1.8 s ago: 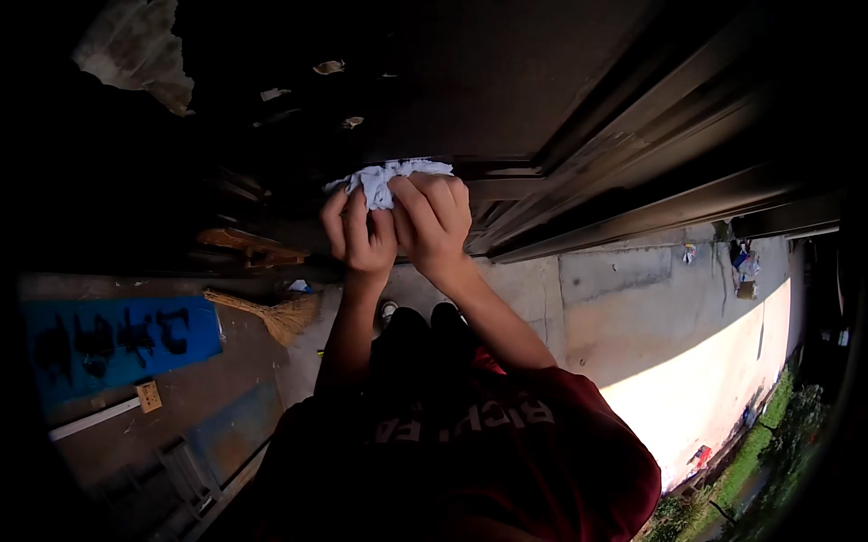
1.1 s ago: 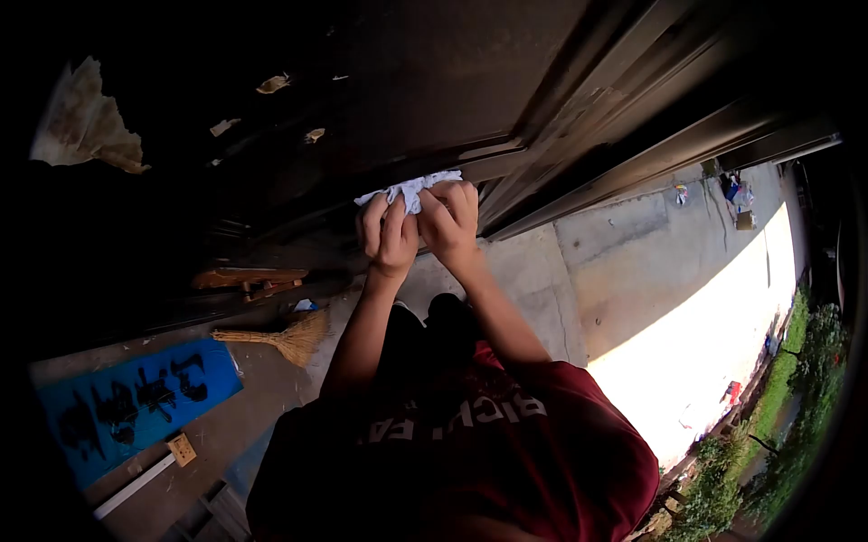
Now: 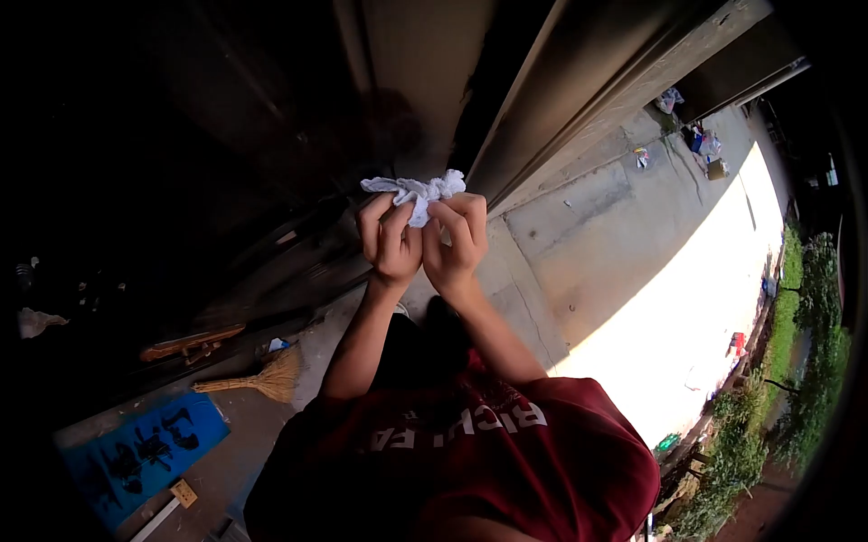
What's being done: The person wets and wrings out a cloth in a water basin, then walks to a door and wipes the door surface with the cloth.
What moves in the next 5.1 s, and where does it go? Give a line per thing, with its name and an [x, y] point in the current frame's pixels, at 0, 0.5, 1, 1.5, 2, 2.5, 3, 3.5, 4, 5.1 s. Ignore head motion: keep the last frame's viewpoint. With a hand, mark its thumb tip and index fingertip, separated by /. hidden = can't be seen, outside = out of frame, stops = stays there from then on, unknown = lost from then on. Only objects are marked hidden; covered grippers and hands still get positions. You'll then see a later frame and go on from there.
white cloth: [420, 192] [510, 102] [500, 118] [497, 125] [478, 114] [490, 116] [487, 222] [467, 255] [463, 260] [458, 265]
left hand: [408, 203]/[407, 196] [495, 139]/[494, 119] [484, 143]/[468, 114] [481, 149]/[461, 122] [468, 134]/[433, 111] [487, 172]/[458, 147] [469, 213]/[466, 207] [451, 237]/[451, 246] [435, 253]/[437, 245] [442, 285]/[429, 265]
right hand: [429, 214]/[432, 202] [510, 133]/[522, 115] [504, 147]/[519, 125] [508, 156]/[518, 136] [513, 146]/[525, 120] [524, 140]/[536, 119] [504, 213]/[515, 195] [489, 226]/[492, 224] [485, 229]/[485, 222] [480, 244]/[481, 227]

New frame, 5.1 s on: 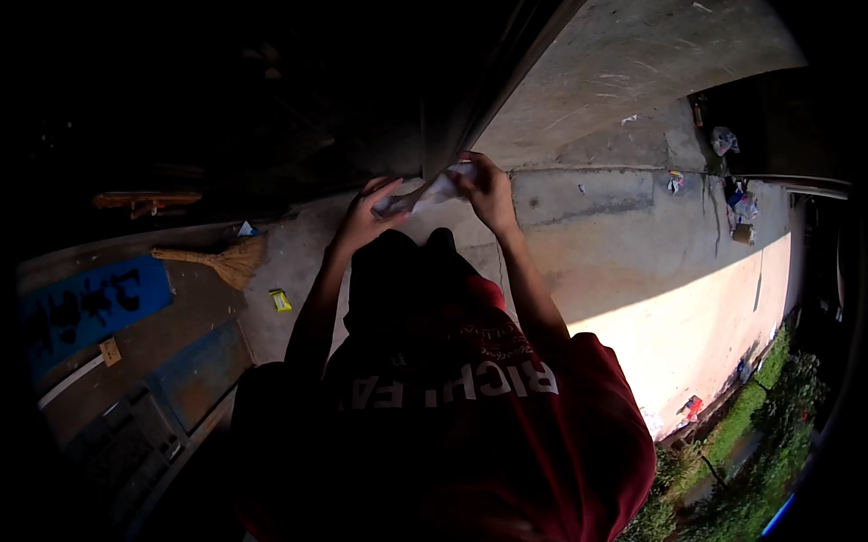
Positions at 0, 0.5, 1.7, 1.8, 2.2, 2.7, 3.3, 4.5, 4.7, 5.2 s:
white cloth: [427, 191] [396, 180] [424, 194] [427, 189] [467, 63] [485, 70] [464, 61] [454, 118] [464, 98] [453, 125]
left hand: [403, 207]/[397, 181] [370, 175]/[374, 187] [405, 187]/[410, 172] [406, 178]/[407, 159] [483, 101]/[462, 114] [460, 66]/[445, 70] [470, 72]/[451, 96] [456, 125]/[440, 132] [473, 106]/[444, 118] [455, 133]/[445, 137]
right hand: [458, 176]/[466, 158] [433, 238]/[430, 212] [447, 209]/[453, 190] [453, 197]/[461, 184] [485, 67]/[520, 48] [486, 101]/[515, 105] [482, 82]/[486, 82] [471, 129]/[471, 133] [482, 112]/[482, 116] [468, 135]/[469, 137]

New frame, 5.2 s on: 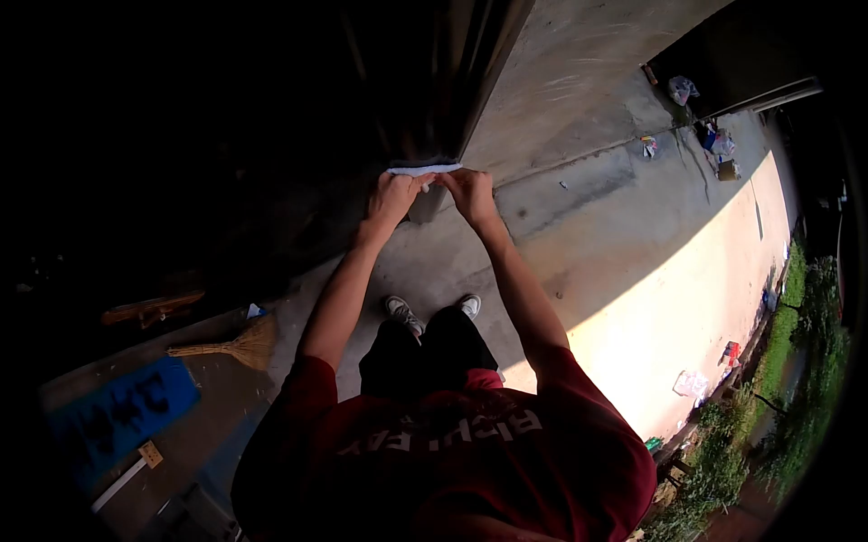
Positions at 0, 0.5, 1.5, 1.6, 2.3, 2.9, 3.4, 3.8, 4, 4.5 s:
white cloth: [425, 169] [417, 202] [420, 218] [418, 217] [427, 172] [423, 22] outside [432, 65] outside [368, 110]
left hand: [429, 177]/[420, 182] [421, 208]/[408, 209] [416, 220]/[412, 220] [417, 221]/[413, 221] [429, 176]/[412, 185] [436, 33]/[387, 92] outside/[396, 42] [454, 56]/[403, 111] outside/[395, 36] [372, 105]/[361, 130]
right hand: [442, 175]/[443, 176] [428, 206]/[431, 206] [423, 219]/[427, 221] [425, 219]/[429, 221] [446, 171]/[445, 177] [467, 30]/[463, 53] outside/[488, 9] [479, 57]/[473, 87] outside/[493, 14] [398, 117]/[400, 127]

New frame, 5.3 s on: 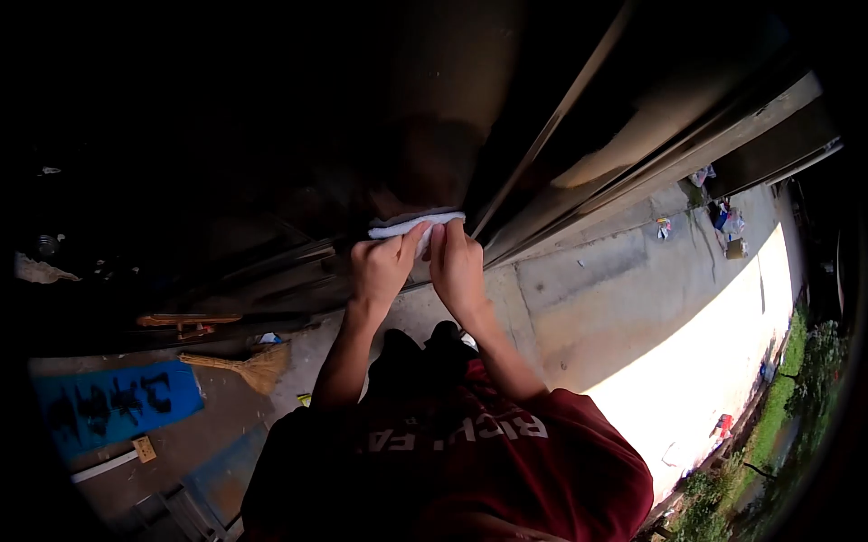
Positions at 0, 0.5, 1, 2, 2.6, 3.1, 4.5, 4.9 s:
white cloth: [418, 226] [332, 227] [381, 215] [373, 244] [381, 264] [387, 272] [415, 259] [392, 272]
left hand: [418, 224]/[409, 236] [331, 230]/[327, 248] [385, 216]/[377, 233] [377, 247]/[370, 261] [382, 270]/[375, 273] [388, 276]/[382, 278] [428, 260]/[419, 272] [395, 274]/[390, 284]
right hand: [433, 228]/[441, 239] [352, 230]/[365, 238] [406, 218]/[412, 227] [388, 252]/[393, 255] [391, 266]/[396, 267] [395, 272]/[399, 275] [429, 265]/[431, 266] [405, 276]/[407, 273]

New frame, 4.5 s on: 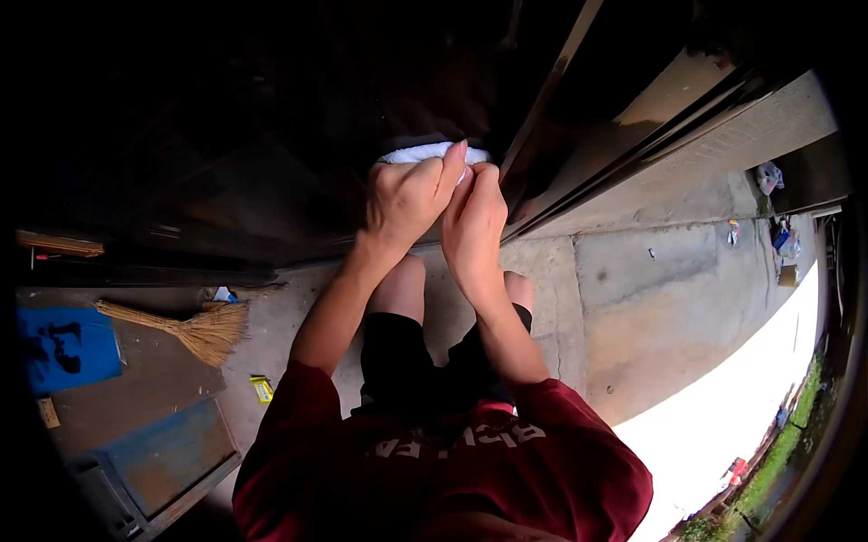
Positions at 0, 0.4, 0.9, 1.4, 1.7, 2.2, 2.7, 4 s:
white cloth: [431, 153] [371, 170] [200, 188] hidden [111, 190] [113, 147] [117, 48] [50, 209]
left hand: [462, 153]/[437, 183] [376, 172]/[361, 198] [196, 192]/[203, 203] unknown
right hand: [462, 172]/[466, 177] [400, 184]/[406, 180] [219, 197]/[238, 199] unknown

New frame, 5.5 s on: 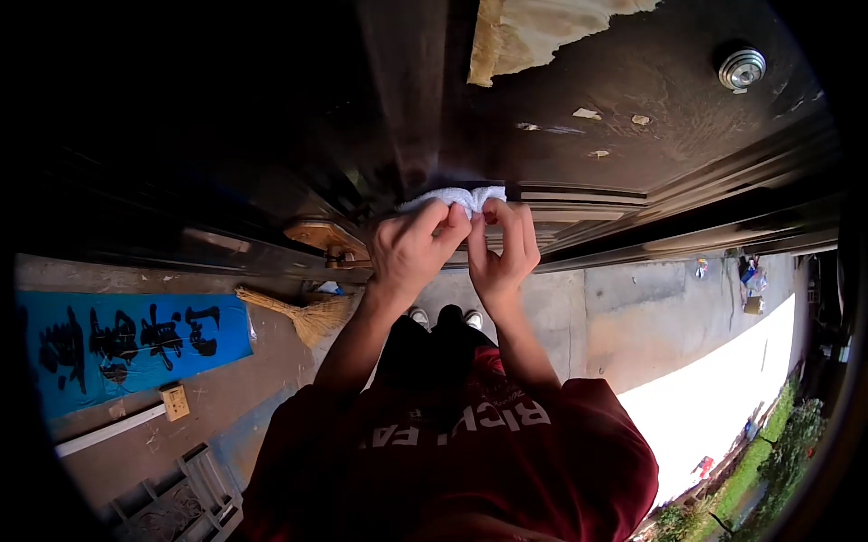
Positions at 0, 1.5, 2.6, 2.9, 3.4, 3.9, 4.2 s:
white cloth: [458, 199] [269, 241] [244, 259] [242, 262] [240, 260] [246, 268] [270, 270]
left hand: [454, 203]/[438, 220] [266, 250]/[268, 261] unknown
right hand: [476, 211]/[485, 199] [280, 250]/[276, 231] [258, 257]/[267, 242] [253, 257]/[263, 242] [253, 258]/[263, 243] [260, 264]/[266, 253] [287, 268]/[290, 260]

